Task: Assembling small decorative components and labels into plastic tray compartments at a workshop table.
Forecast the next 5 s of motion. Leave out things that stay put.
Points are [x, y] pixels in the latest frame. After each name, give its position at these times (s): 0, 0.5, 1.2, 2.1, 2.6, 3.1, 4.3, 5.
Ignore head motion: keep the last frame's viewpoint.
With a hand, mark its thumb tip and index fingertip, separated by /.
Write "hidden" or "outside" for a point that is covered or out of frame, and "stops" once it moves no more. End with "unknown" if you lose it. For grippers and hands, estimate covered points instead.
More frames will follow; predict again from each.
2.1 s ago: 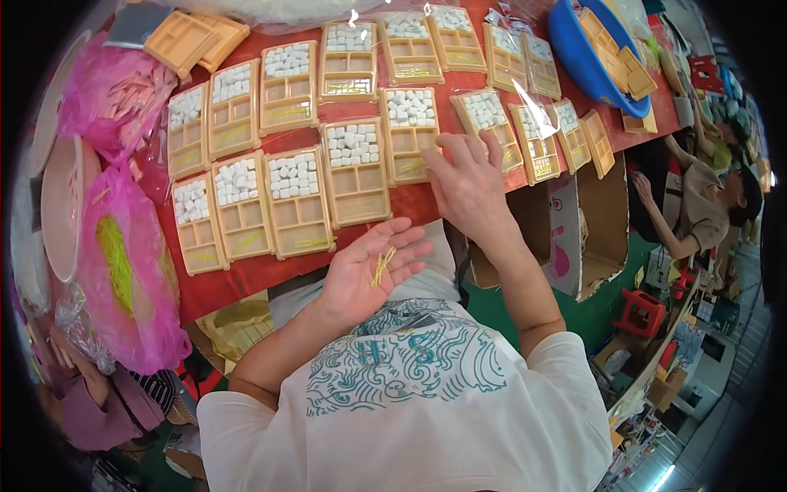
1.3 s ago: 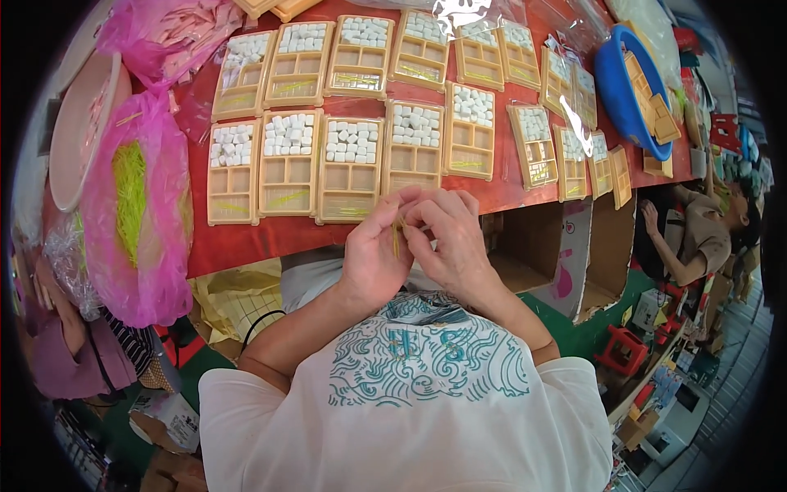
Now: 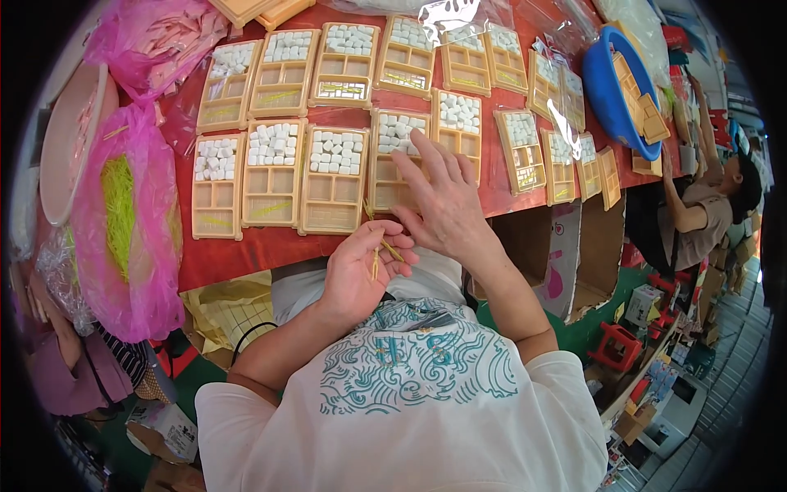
bunch of thin yellow sticks: [382, 255] [387, 250] [384, 255] [363, 288] [363, 283] [364, 282] [334, 277] [335, 272]
tan compartment tray with white tiles: [396, 162] [396, 163] [396, 145] stops
clear plastic lid: [397, 160] [398, 154] [414, 127] [404, 114] [404, 114] [404, 114] hidden hidden
left hand: [374, 229]/[396, 227] [379, 224]/[402, 223] [381, 227]/[402, 228] [362, 264]/[381, 270] [359, 258]/[377, 263] [359, 257]/[377, 261] [328, 251]/[348, 247] [326, 243]/[349, 235]
right hand: [405, 207]/[404, 156] [398, 140]/[398, 101] [445, 101]/[432, 88] [402, 244]/[386, 220] [402, 256]/[390, 240] [403, 232]/[399, 218] [353, 203]/[348, 146] [342, 148]/[330, 118]

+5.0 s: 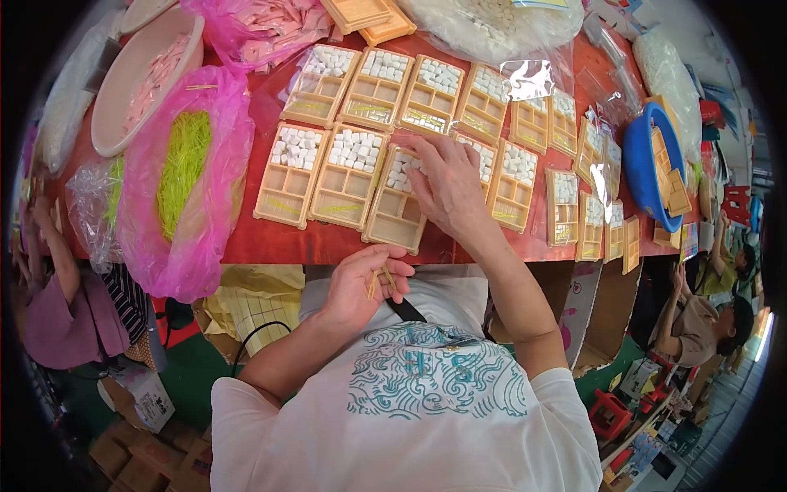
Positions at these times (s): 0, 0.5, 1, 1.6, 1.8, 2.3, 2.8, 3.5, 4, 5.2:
bunch of thin yellow sticks: [381, 282] [380, 282] [380, 283] [379, 283] [379, 282] [380, 284] [381, 284] [352, 284] [354, 281] [360, 282]
tan compartment tray with white tiles: [398, 200] [398, 202] [401, 201] [399, 206] [401, 207] [404, 208] [408, 211] [410, 208] [413, 208] [413, 200]
clear plastic lid: [398, 200] [398, 202] [402, 201] [400, 206] [401, 207] [404, 208] [408, 211] [410, 208] [412, 207] [421, 227]
left hand: [379, 253]/[401, 251] [380, 253]/[400, 252] [381, 254]/[402, 253] [381, 254]/[402, 254] [380, 254]/[401, 255] [381, 255]/[402, 256] [384, 256]/[404, 257] [351, 255]/[373, 249] [350, 249]/[370, 237] [358, 251]/[376, 237]
right hand: [416, 171]/[412, 141] [408, 164]/[416, 152] [414, 160]/[419, 156] [400, 176]/[401, 146] [405, 172]/[405, 148] [410, 161]/[398, 147] [403, 157]/[401, 143] [441, 219]/[442, 189] [442, 247]/[450, 217] [445, 252]/[452, 227]

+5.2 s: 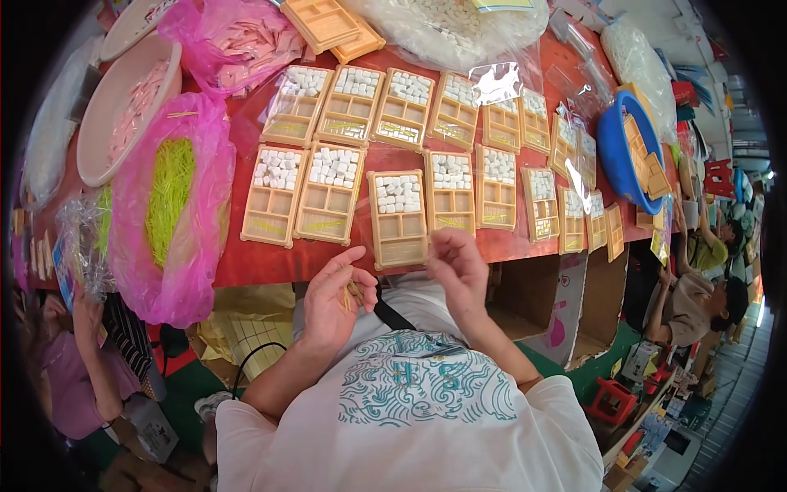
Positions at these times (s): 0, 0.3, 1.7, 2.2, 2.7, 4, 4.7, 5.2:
bunch of thin yellow sticks: [349, 295] [360, 292] [361, 290] [324, 304] [307, 273] hidden hidden hidden
clear plastic lid: [403, 236] [452, 160] [442, 135] stops
left hand: [345, 265]/[361, 250] [362, 260]/[378, 239] [354, 261]/[380, 259] [317, 273]/[335, 259] [288, 253]/[308, 235] [167, 170]/[159, 150] [174, 156]/[172, 148] [245, 59]/[252, 34]
right hand: [430, 258]/[434, 233] [474, 173]/[481, 152] [429, 243]/[424, 230] [367, 241]/[346, 225] [330, 283]/[328, 269] [359, 229]/[350, 218] [391, 226]/[385, 214] [401, 218]/[397, 206]

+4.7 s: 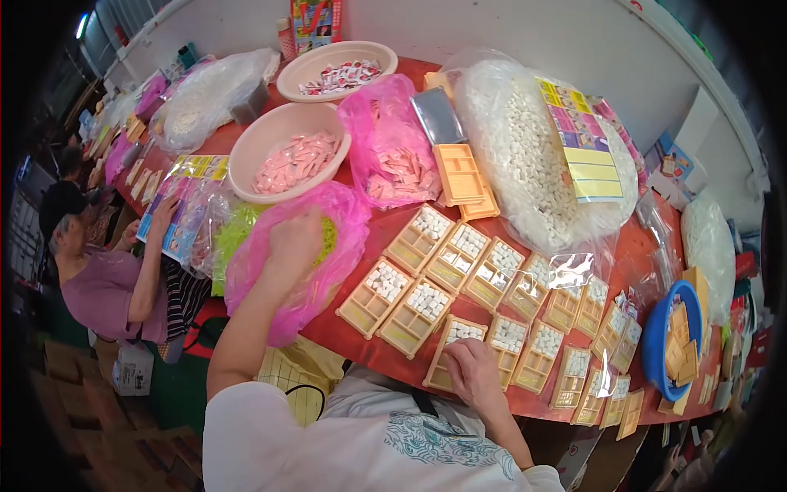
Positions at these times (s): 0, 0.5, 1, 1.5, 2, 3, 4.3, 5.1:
handful of pink packets: hidden hidden [404, 160] [401, 185] [424, 335] [413, 339] [395, 340] [386, 370]
left hand: [318, 224]/[318, 216] [395, 176]/[407, 156] [398, 153]/[407, 148] [407, 178]/[413, 178] [423, 319]/[436, 316] [414, 322]/[425, 325] [392, 329]/[403, 330] [384, 356]/[393, 360]
right hand: [449, 358]/[450, 348] [459, 356]/[460, 346] [473, 357]/[473, 349] [475, 338]/[477, 332] [444, 333]/[450, 324] [438, 286]/[448, 283] [429, 264]/[419, 258] [370, 312]/[373, 306]

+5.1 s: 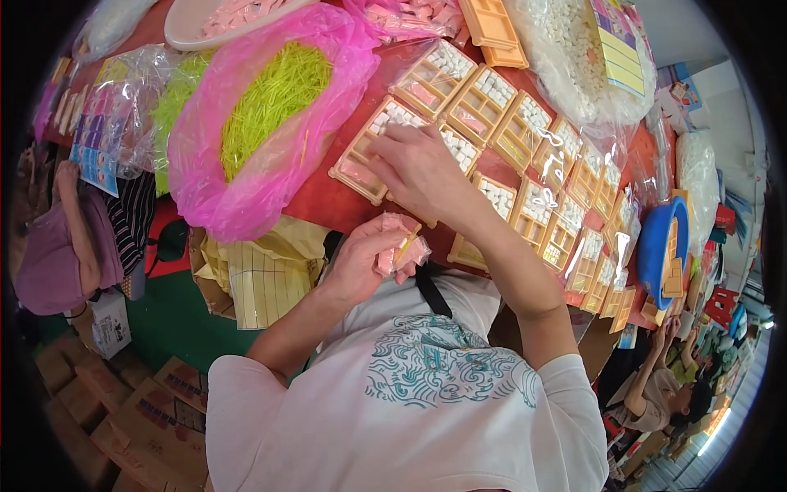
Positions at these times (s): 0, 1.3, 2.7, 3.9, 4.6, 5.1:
handful of pink packets: [402, 247] [444, 274] [421, 252] [444, 272] [448, 279] [454, 270]
left hand: [399, 230]/[410, 233] [453, 266]/[455, 258] [419, 227]/[429, 228] [440, 252]/[452, 250] [452, 249]/[473, 249] [454, 254]/[465, 252]
right hand: [378, 170]/[380, 161] [468, 262]/[475, 259] [438, 127]/[439, 115] [500, 255]/[506, 250] [467, 273]/[474, 262] [492, 205]/[497, 203]

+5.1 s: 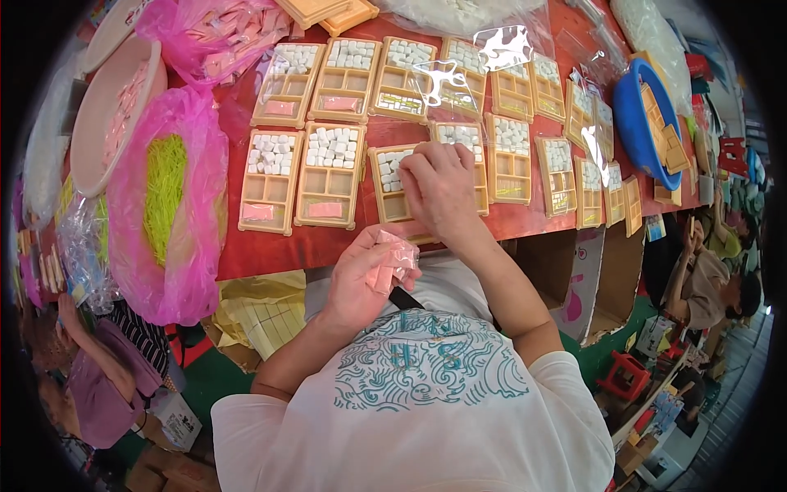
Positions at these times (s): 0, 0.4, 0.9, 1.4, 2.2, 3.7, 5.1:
handful of pink packets: [393, 260] [390, 257] [413, 272] [425, 273] [444, 262] [502, 261] [539, 242]
small pink packet: hidden hidden hidden [466, 212] [465, 193] [474, 198] [474, 198]
small pink packet: hidden hidden hidden hidden [462, 238] [530, 189] [530, 189]
small pink packet: hidden hidden hidden hidden hidden [588, 208] [569, 200]
left hand: [385, 244]/[399, 235] [386, 245]/[396, 231] [415, 259]/[423, 245] [426, 254]/[431, 241] [439, 238]/[450, 243] [513, 243]/[519, 231] [546, 229]/[551, 211]
right hand: [408, 171]/[410, 168] [409, 174]/[410, 169] [439, 262]/[441, 258] [490, 209]/[493, 208] [481, 196]/[485, 196] [600, 211]/[597, 213] [564, 245]/[567, 244]

